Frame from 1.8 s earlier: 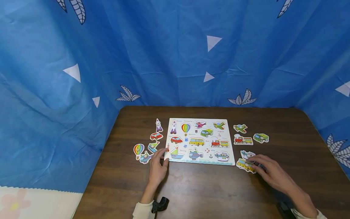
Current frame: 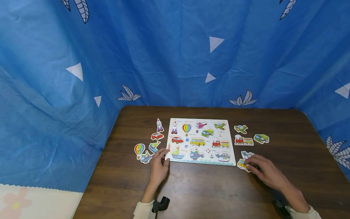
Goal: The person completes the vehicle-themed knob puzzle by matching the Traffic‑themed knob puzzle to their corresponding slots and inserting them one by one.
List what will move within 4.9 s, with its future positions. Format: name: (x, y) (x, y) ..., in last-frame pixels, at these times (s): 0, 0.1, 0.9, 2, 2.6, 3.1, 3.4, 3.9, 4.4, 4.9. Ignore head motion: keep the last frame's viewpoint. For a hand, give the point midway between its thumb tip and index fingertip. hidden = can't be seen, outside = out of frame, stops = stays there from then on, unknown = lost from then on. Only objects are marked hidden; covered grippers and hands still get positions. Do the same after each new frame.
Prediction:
yellow bus puzzle piece: (247, 166) (247, 166) (237, 158) (218, 146) (209, 142) (201, 142) (199, 142) stops
right hand: (247, 168) (248, 168) (238, 160) (217, 146) (208, 143) (201, 143) (198, 143) stops

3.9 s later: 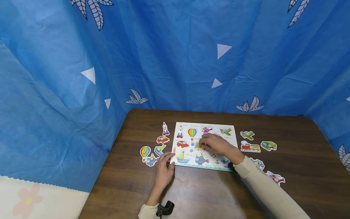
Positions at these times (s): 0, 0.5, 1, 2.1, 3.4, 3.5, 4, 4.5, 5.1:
right hand: (201, 149) (201, 149) (201, 148) (223, 145) (253, 150) stops

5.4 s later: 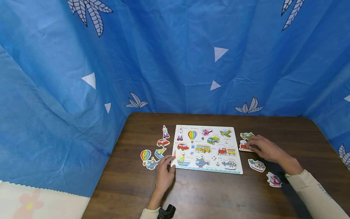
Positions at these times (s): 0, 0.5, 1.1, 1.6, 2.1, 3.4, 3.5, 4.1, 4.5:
red train puzzle piece: (248, 147) (244, 147) (237, 149) (231, 151) (227, 151) stops
right hand: (250, 150) (244, 151) (237, 152) (231, 154) (227, 155) (228, 153) (229, 152) (239, 144) (246, 139)

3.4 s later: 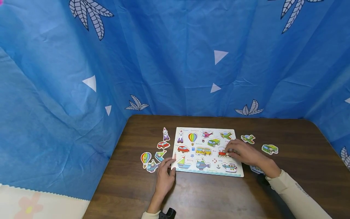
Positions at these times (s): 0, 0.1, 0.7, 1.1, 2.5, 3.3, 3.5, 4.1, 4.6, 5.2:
green airplane puzzle piece: (248, 139) (248, 139) (248, 139) (248, 139) (248, 139) (248, 139) (248, 139) (244, 136) (237, 136) (229, 136)
right hand: (228, 156) (230, 154) (240, 146) (247, 141) (249, 141) (249, 141) (249, 141) (244, 138) (238, 137) (230, 137)

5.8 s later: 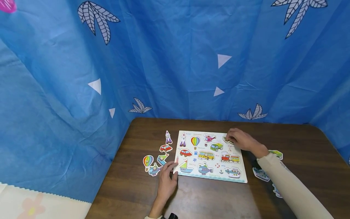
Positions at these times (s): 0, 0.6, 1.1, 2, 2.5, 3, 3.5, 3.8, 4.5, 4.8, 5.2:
right hand: (229, 141) (229, 141) (229, 142) (239, 141) (249, 143) (258, 147) (272, 154) (276, 157) (276, 159) (275, 159) (274, 157)

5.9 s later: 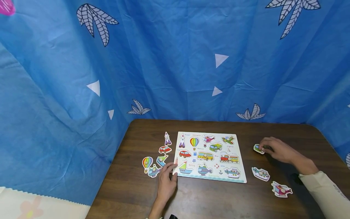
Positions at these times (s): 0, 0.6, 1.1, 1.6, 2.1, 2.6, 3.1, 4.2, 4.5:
green truck puzzle piece: (261, 149) (251, 147) (241, 146) (231, 146) (222, 147) (216, 147) stops
right hand: (263, 152) (252, 151) (241, 149) (232, 148) (223, 150) (217, 151) (215, 152) (218, 149) (223, 149)

